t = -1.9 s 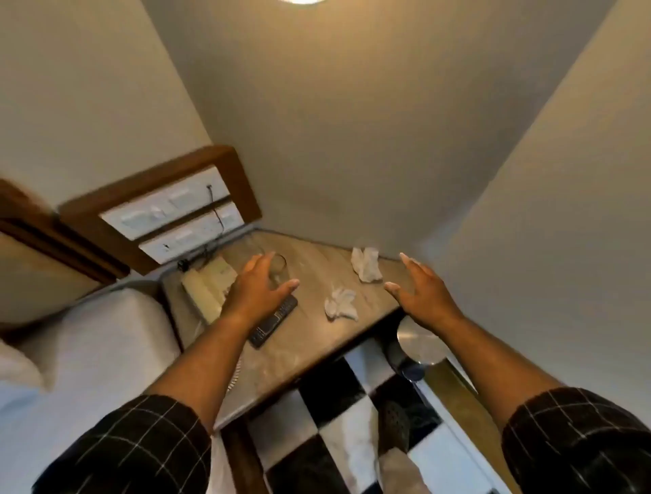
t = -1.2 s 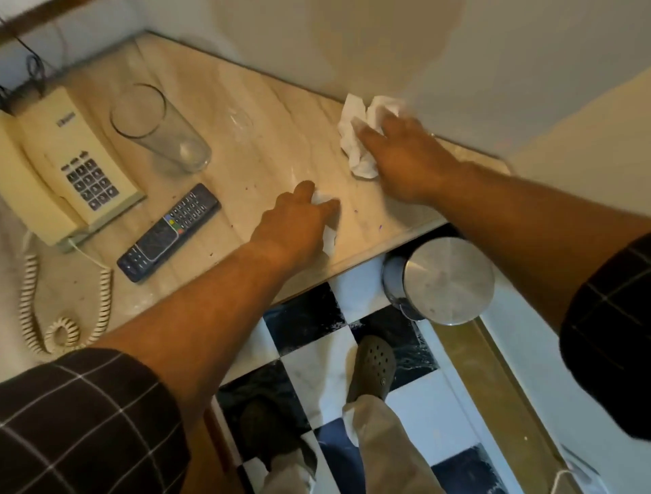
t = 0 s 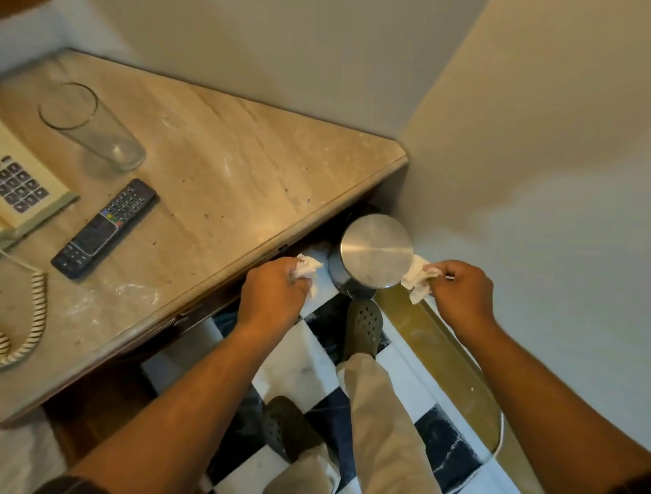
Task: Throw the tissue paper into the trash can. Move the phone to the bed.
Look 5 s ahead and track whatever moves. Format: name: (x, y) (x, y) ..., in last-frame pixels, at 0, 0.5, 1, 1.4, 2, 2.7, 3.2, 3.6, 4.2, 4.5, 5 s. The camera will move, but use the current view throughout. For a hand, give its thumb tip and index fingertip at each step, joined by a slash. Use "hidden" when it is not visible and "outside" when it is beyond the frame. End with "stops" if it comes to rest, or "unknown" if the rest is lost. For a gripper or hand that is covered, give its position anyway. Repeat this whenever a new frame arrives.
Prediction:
crumpled white tissue: (307, 270) (352, 258) (358, 270) hidden hidden hidden hidden hidden hidden hidden hidden
crumpled white tissue: (419, 278) (430, 259) (415, 272) hidden hidden hidden hidden hidden hidden hidden hidden
beige corded telephone: (22, 188) (22, 188) (22, 188) (22, 188) (22, 188) (22, 188) (22, 188) (13, 180) outside outside outside
left hand: (306, 277)/(305, 269) (358, 261)/(345, 245) (363, 270)/(351, 264) (373, 268)/(366, 256) (344, 285)/(316, 269) (123, 323)/(79, 298) outside outside outside outside outside
right hand: (434, 272)/(424, 272) (442, 258)/(435, 248) (429, 270)/(425, 263) (405, 261)/(400, 253) (368, 295)/(369, 284) (191, 276)/(200, 240) (64, 211)/(81, 191) (19, 154)/(31, 168) outside outside outside

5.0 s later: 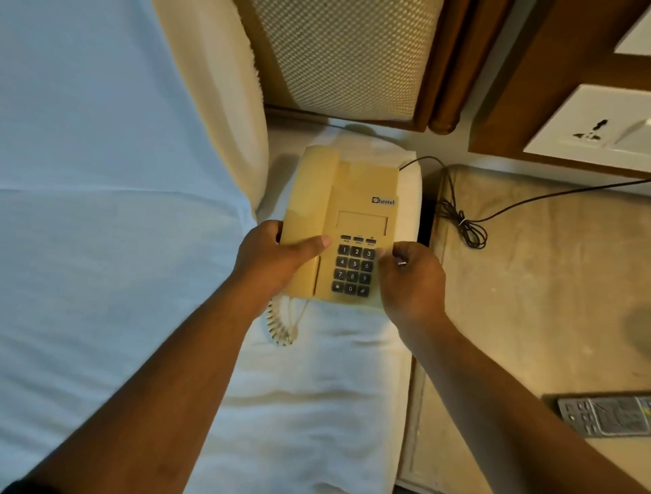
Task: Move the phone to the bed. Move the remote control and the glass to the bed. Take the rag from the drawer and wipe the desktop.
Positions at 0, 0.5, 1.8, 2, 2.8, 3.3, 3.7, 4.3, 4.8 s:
black remote control: (615, 416) (615, 416) (648, 408) (622, 390) (248, 383) (221, 375) (200, 410) stops
clear drinking glass: outside outside outside outside (352, 376) (282, 377) (265, 367) stops
left hand: (328, 233)/(304, 229) (346, 234)/(284, 211) (643, 443)/(629, 405) (641, 421)/(608, 380) (264, 415)/(239, 403) (236, 404)/(205, 384) outside/(240, 471) outside/(485, 464) outside/(503, 473)
right hand: (387, 245)/(377, 252) (405, 241)/(403, 239) outside outside (308, 449)/(355, 379) (222, 450)/(261, 372) outside/(405, 401) outside outside

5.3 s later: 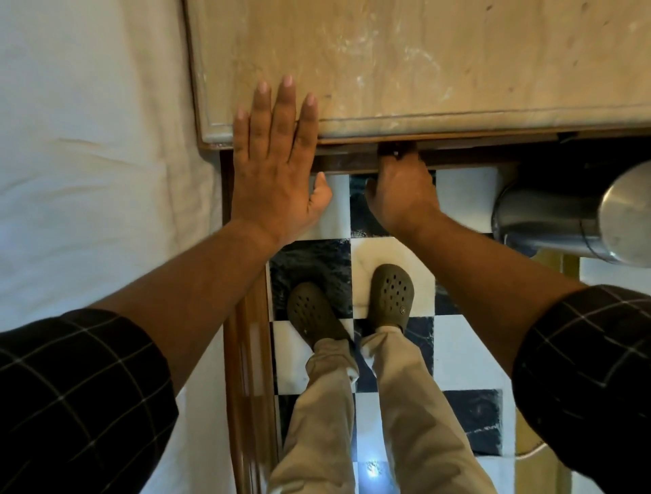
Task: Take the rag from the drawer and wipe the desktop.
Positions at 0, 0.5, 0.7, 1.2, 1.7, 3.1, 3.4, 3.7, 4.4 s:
wooden drawer: (381, 149) (388, 162) (390, 185) (402, 232) (407, 199) (407, 199) (407, 199) (379, 201) (371, 171)
folded yellow rag: hidden hidden (405, 170) (405, 170) (391, 179) (418, 49) stops
left hand: (319, 169)/(302, 97) (334, 172)/(304, 96) (333, 175)/(306, 97) (336, 175)/(307, 97) (353, 176)/(327, 171) (366, 152)/(285, 57) (346, 254)/(310, 91) (334, 259)/(310, 108) (327, 185)/(306, 66)
right hand: (371, 179)/(385, 149) (373, 215)/(384, 186) (373, 240)/(384, 208) (372, 284)/(387, 255) (427, 169)/(444, 174) (463, 97)/(546, 38) (425, 288)/(464, 155) (425, 266)/(451, 134) (436, 178)/(456, 89)

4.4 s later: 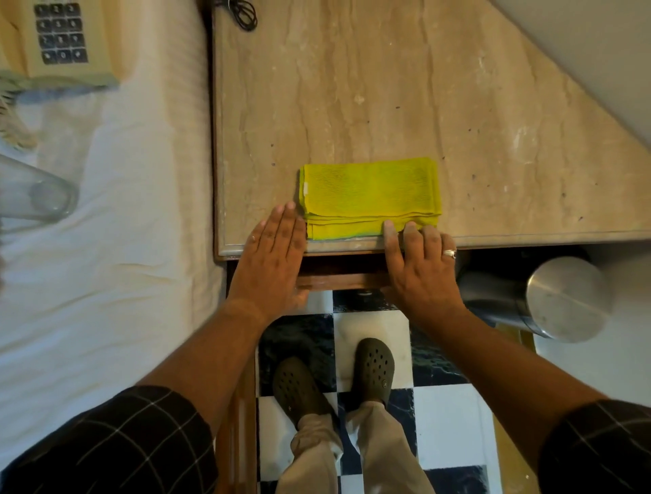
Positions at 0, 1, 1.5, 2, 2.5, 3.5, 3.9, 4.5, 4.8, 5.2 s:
folded yellow rag: (370, 197) (366, 195) (451, 148) (489, 162) (610, 216) (599, 213) (624, 219) (619, 217) (648, 238) (621, 213)
left hand: (311, 285)/(296, 211) (316, 253)/(291, 198) (336, 187)/(313, 136) (406, 165)/(398, 122) (405, 166)/(398, 119) (467, 137)/(476, 96) (466, 136)/(473, 99) (461, 139)/(470, 100) (463, 139)/(475, 100) (465, 138)/(476, 98)
right hand: (392, 279)/(398, 223) (357, 237)/(378, 179) (433, 154)/(443, 126) (467, 163)/(475, 134) (611, 187)/(642, 180) (594, 181)/(626, 176) (649, 187)/outside (629, 180)/outside outside (633, 176)/outside

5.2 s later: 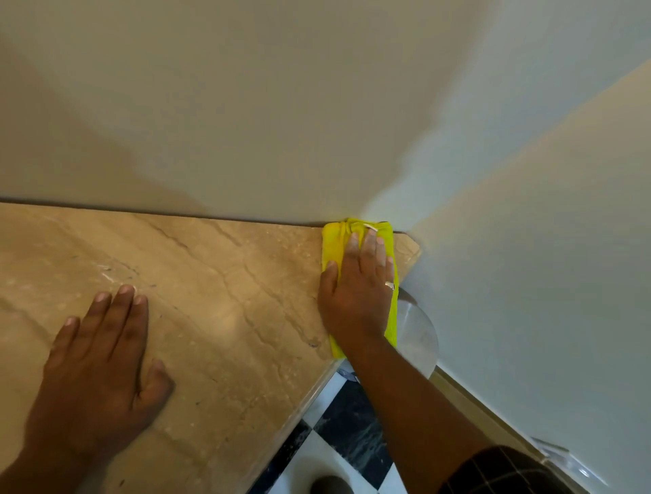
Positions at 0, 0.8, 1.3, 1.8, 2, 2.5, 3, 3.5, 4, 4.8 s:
folded yellow rag: (360, 285) (358, 285) (364, 279) (396, 276) (332, 285) (267, 310) (245, 293) (233, 288) (178, 324) (185, 364)
left hand: (158, 366)/(143, 303) (157, 367)/(141, 304) (159, 368)/(143, 303) (161, 366)/(141, 304) (162, 366)/(142, 301) outside outside outside outside outside
right hand: (337, 264)/(358, 238) (328, 264)/(358, 237) (336, 263)/(367, 236) (390, 259)/(424, 253) (296, 276)/(330, 243) (227, 310)/(238, 263) (217, 278)/(252, 250) (193, 286)/(216, 250) (132, 333)/(142, 288) (145, 362)/(171, 314)

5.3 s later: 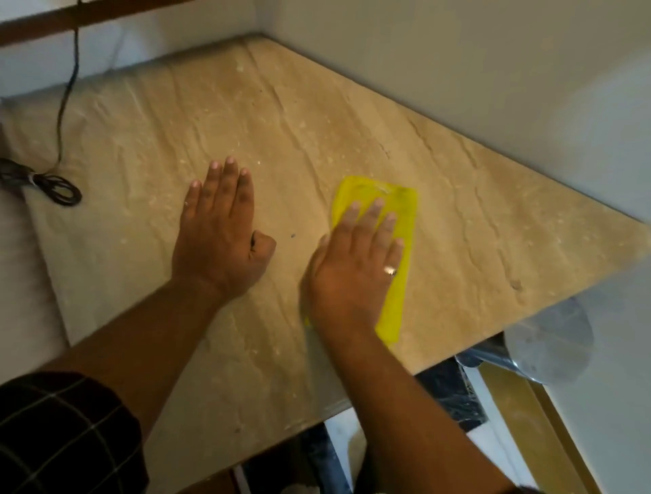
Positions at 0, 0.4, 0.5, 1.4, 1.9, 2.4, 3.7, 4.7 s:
folded yellow rag: (366, 258) (409, 231) (396, 205) (405, 200) (334, 140) (523, 215) (391, 242) (250, 134)
left hand: (259, 237)/(242, 176) (258, 240)/(240, 180) (262, 239)/(243, 180) (259, 247)/(241, 188) (262, 251)/(242, 190) (260, 250)/(244, 184) (277, 229)/(243, 168) (280, 144)/(271, 93)
right hand: (334, 239)/(365, 209) (376, 217)/(397, 183) (365, 186)/(390, 155) (378, 207)/(380, 173) (304, 127)/(334, 99) (497, 199)/(527, 178) (468, 219)/(475, 192) (323, 137)/(330, 108)

